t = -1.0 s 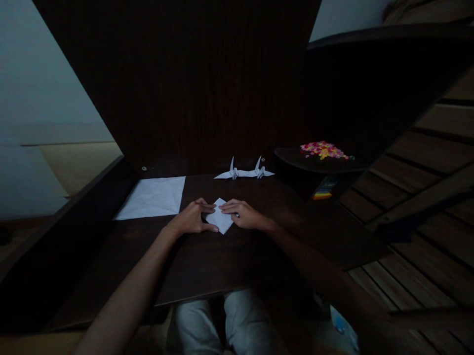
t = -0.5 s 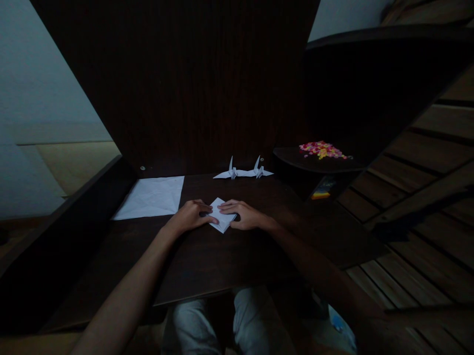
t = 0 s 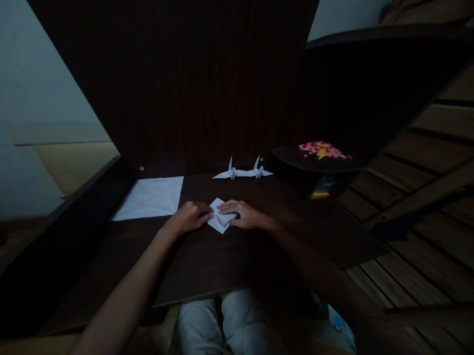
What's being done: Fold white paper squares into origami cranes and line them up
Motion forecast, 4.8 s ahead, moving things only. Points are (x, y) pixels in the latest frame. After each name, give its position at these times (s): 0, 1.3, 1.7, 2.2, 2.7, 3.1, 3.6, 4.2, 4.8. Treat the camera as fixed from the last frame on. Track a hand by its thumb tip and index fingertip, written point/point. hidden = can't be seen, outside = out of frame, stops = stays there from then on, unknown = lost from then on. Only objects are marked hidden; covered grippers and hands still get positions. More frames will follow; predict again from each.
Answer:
left hand: (213, 217)/(215, 214) (211, 211)/(215, 196) (210, 207)/(213, 195) (212, 208)/(214, 197) (212, 207)/(219, 199) (208, 216)/(216, 202) (214, 215)/(216, 207) (217, 215)/(218, 206) (218, 214)/(218, 210)
right hand: (228, 223)/(216, 215) (224, 214)/(218, 198) (227, 207)/(222, 198) (225, 210)/(224, 198) (229, 210)/(227, 205) (229, 210)/(227, 206) (228, 210)/(226, 205) (227, 211)/(225, 204) (224, 215)/(225, 207)

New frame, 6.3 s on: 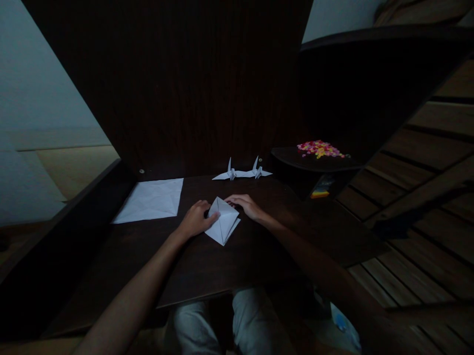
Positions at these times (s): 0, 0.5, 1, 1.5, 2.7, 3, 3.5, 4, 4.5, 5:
left hand: (218, 213)/(214, 216) (221, 214)/(213, 213) (221, 214)/(213, 214) (222, 215)/(214, 215) (223, 218)/(218, 208) (222, 218)/(217, 210) (222, 219)/(220, 213) (221, 217)/(217, 209) (219, 213)/(215, 204) (219, 213)/(215, 204)
right hand: (231, 199)/(223, 204) (230, 213)/(223, 207) (232, 222)/(224, 209) (232, 217)/(223, 207) (230, 213)/(222, 205) (226, 205)/(223, 205) (226, 202)/(223, 201) (234, 207)/(226, 205) (232, 212)/(226, 205) (229, 217)/(225, 208)

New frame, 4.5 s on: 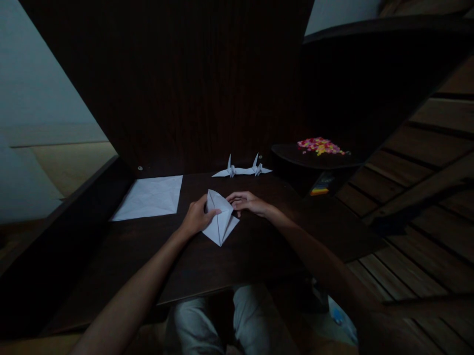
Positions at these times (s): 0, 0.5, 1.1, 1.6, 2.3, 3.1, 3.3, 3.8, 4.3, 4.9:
left hand: (219, 210)/(215, 201) (219, 210)/(215, 201) (217, 206)/(217, 200) (223, 215)/(221, 201) (219, 214)/(219, 217) (218, 213)/(214, 190) (217, 213)/(219, 213) (214, 211)/(216, 209) stops
right hand: (232, 209)/(226, 203) (229, 214)/(225, 206) (225, 214)/(223, 207) (224, 213)/(224, 212) (217, 213)/(214, 211) (223, 212)/(221, 211) (223, 215)/(221, 211) (225, 212)/(222, 201) (222, 206)/(223, 195) (228, 194)/(221, 198)

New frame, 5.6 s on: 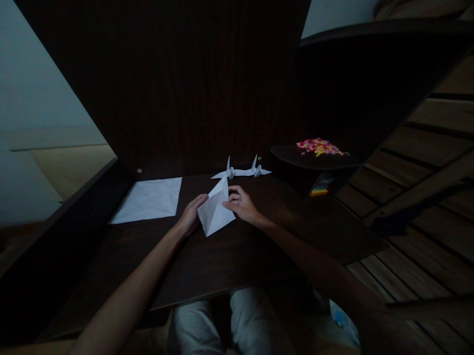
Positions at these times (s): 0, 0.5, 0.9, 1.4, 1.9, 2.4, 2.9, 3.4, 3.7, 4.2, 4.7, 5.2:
partly folded white origami paper: (216, 209) (219, 212) (221, 215) (222, 215) (221, 216) (219, 215) (224, 216) (226, 215) (227, 215) (228, 215) (228, 215) (228, 219)
left hand: (208, 195)/(211, 200) (210, 208)/(209, 199) (217, 219)/(219, 213) (217, 228)/(217, 214) (211, 220)/(218, 211) (214, 209)/(213, 208) (203, 217)/(216, 201) (215, 218)/(219, 208) (219, 218)/(219, 208) (221, 219)/(219, 205) (223, 217)/(219, 208) (224, 219)/(220, 211)
right hand: (222, 204)/(226, 192) (226, 207)/(226, 195) (229, 208)/(221, 212) (230, 208)/(221, 211) (229, 207)/(220, 210) (222, 214)/(223, 207) (226, 212)/(225, 208) (226, 213)/(226, 209) (226, 213)/(227, 209) (225, 213)/(224, 206) stops

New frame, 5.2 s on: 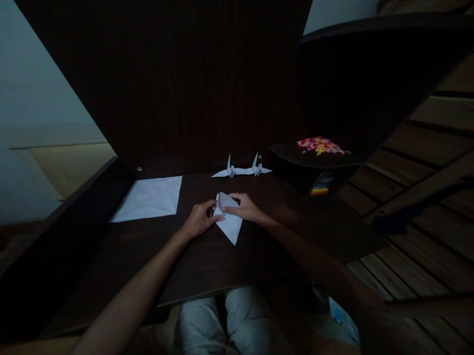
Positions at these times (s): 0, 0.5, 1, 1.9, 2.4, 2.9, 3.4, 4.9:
partly folded white origami paper: (229, 218) (232, 223) (231, 223) (228, 217) (223, 213) (221, 213) (216, 214) (218, 219)
left hand: (225, 217)/(220, 209) (228, 224)/(224, 214) (227, 223)/(222, 216) (221, 209)/(218, 217) (219, 211)/(215, 212) (217, 208)/(212, 211) stops
right hand: (224, 209)/(222, 203) (223, 209)/(224, 207) (226, 205)/(225, 204) (229, 199)/(223, 199) (228, 209)/(223, 203) (224, 213)/(219, 201) (224, 207)/(220, 200) (222, 213)/(222, 211)

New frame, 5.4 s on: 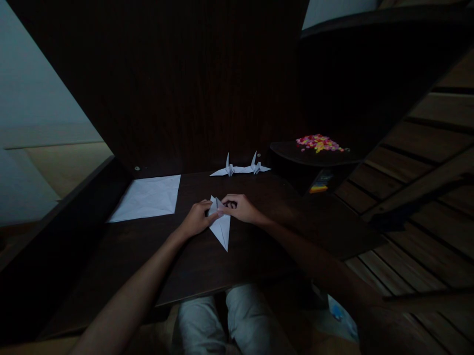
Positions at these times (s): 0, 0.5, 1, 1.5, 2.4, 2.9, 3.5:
partly folded white origami paper: (220, 223) (222, 224) (222, 224) (221, 223) (215, 212) (219, 218) (215, 216)
left hand: (222, 214)/(221, 214) (222, 215)/(222, 217) (223, 216)/(221, 210) (221, 212)/(218, 201) (215, 209)/(210, 202) (222, 215)/(220, 204) (212, 208)/(210, 200)
right hand: (218, 210)/(220, 209) (217, 210)/(216, 210) (218, 205)/(216, 195) (222, 211)/(217, 209) (223, 211)/(224, 214) (223, 210)/(218, 207) (220, 213)/(215, 208)

